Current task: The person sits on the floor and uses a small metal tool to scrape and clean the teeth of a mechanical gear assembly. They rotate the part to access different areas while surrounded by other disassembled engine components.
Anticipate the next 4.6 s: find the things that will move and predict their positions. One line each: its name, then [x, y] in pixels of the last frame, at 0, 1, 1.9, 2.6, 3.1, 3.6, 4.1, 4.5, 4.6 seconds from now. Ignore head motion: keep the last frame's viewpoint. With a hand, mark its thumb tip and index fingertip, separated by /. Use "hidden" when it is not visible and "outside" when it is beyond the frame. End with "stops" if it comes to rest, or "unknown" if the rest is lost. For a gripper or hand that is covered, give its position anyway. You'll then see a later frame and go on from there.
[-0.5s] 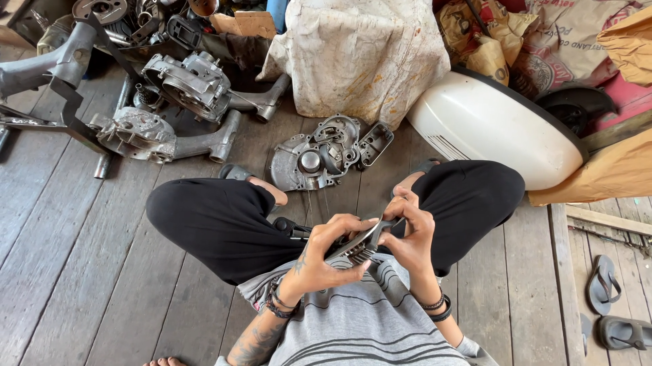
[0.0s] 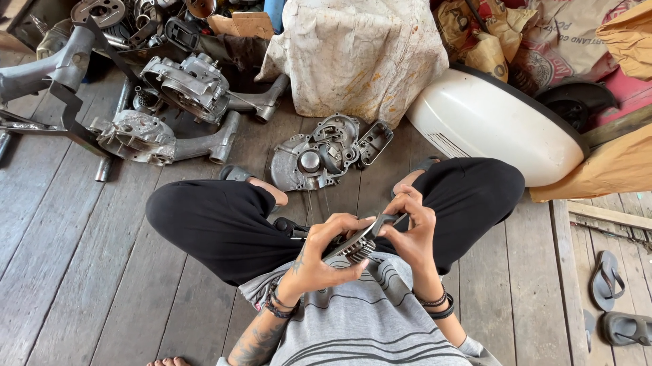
right hand: [371, 231]/[386, 218] [366, 223]/[386, 219] [370, 213]/[385, 214] [370, 236]/[385, 221] [376, 225]/[389, 215] [371, 231]/[386, 219] [371, 231]/[385, 219] [370, 222]/[386, 221] [368, 226]/[385, 222]

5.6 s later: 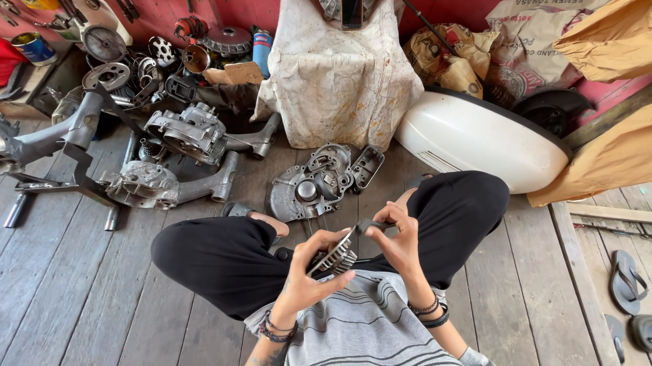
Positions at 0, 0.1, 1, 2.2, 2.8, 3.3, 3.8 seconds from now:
small flat dark scraping tool: [374, 226] [375, 222] [373, 212] [359, 235] [363, 233] [361, 232] [358, 238]
left hand: [356, 271]/[349, 238] [355, 274]/[347, 239] [351, 271]/[342, 237] [329, 245]/[348, 221] stops
right hand: [365, 230]/[377, 230] [369, 222]/[376, 226] [366, 207]/[377, 222] [347, 240]/[362, 233] [350, 239]/[366, 234] [350, 238]/[367, 232] [347, 245]/[363, 240]

